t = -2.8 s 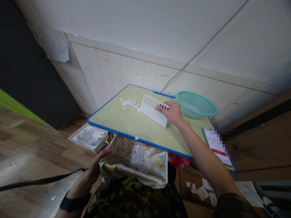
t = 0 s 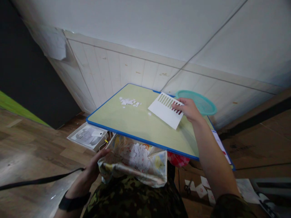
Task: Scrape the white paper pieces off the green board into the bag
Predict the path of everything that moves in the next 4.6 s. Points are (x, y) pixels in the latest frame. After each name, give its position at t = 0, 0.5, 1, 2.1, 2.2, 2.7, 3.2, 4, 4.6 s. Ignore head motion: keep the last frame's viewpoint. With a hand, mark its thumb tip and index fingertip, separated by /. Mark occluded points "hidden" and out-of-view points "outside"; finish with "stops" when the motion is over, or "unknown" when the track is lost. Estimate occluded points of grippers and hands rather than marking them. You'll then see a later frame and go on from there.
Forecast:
white slotted plastic scraper: (166, 110) (167, 113) (165, 114) (167, 116) (168, 116) (166, 116) (168, 116) (164, 115) (166, 117)

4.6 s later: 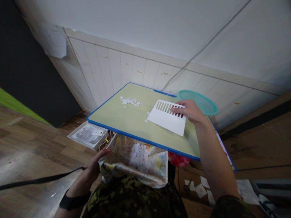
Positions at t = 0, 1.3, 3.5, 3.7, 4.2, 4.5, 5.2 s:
white slotted plastic scraper: (167, 117) (167, 110) (164, 116) (162, 117) (160, 118) (160, 118) (163, 114)
right hand: (171, 110)/(172, 110) (173, 106)/(173, 105) (168, 110)/(169, 110) (166, 111)/(167, 111) (163, 113)/(165, 113) (163, 114)/(164, 113) (169, 113)/(167, 110)

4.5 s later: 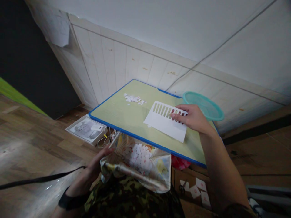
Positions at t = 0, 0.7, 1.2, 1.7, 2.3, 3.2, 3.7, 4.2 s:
white slotted plastic scraper: (166, 121) (170, 116) (162, 117) (162, 119) (159, 146) (158, 100) (154, 98) (160, 103)
right hand: (171, 116)/(171, 116) (177, 116)/(175, 112) (172, 122)/(168, 119) (174, 126)/(169, 122) (177, 152)/(169, 148) (164, 100)/(161, 100) (161, 99)/(158, 99) (167, 103)/(164, 105)

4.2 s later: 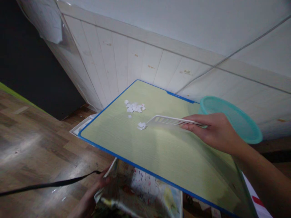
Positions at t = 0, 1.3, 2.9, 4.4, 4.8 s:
white slotted plastic scraper: (173, 122) (173, 134) (175, 141) (215, 132) (167, 126)
right hand: (184, 125)/(180, 125) (187, 136)/(180, 135) (193, 146)/(185, 143) (224, 134)/(222, 133) (177, 133)/(173, 130)

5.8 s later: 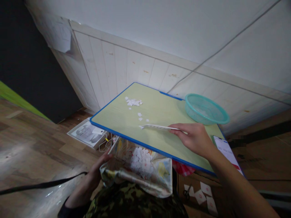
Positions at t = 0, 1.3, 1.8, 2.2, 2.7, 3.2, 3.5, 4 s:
white slotted plastic scraper: (163, 128) (160, 138) (159, 140) (153, 118) (152, 134) (159, 145) (157, 140) (162, 121)
patterned open bag: (139, 167) (134, 164) (135, 165) (134, 167) (132, 165) (132, 166) (132, 166) hidden
left hand: (114, 154)/(118, 149) (107, 152)/(113, 146) (108, 151)/(113, 148) (106, 153)/(111, 157) (105, 152)/(110, 152) (105, 153)/(111, 152) (105, 154)/(111, 148) unknown
right hand: (173, 129)/(167, 128) (171, 142)/(164, 141) (170, 143)/(165, 145) (163, 122)/(159, 120) (165, 138)/(158, 137) (170, 149)/(164, 149) (170, 144)/(165, 144) (173, 125)/(169, 121)

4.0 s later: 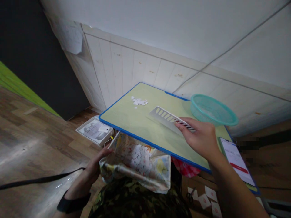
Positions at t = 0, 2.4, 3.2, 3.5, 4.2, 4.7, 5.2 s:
white slotted plastic scraper: (168, 120) (157, 107) (164, 114) (167, 114) (162, 116) (167, 123) (179, 135)
small white paper scrap: hidden hidden (146, 115) (147, 118) (147, 118) (148, 119) (150, 135)
right hand: (179, 124)/(175, 121) (164, 109)/(161, 108) (169, 113)/(166, 113) (174, 114)/(170, 113) (170, 118)/(166, 117) (178, 127)/(172, 126) (187, 138)/(182, 138)

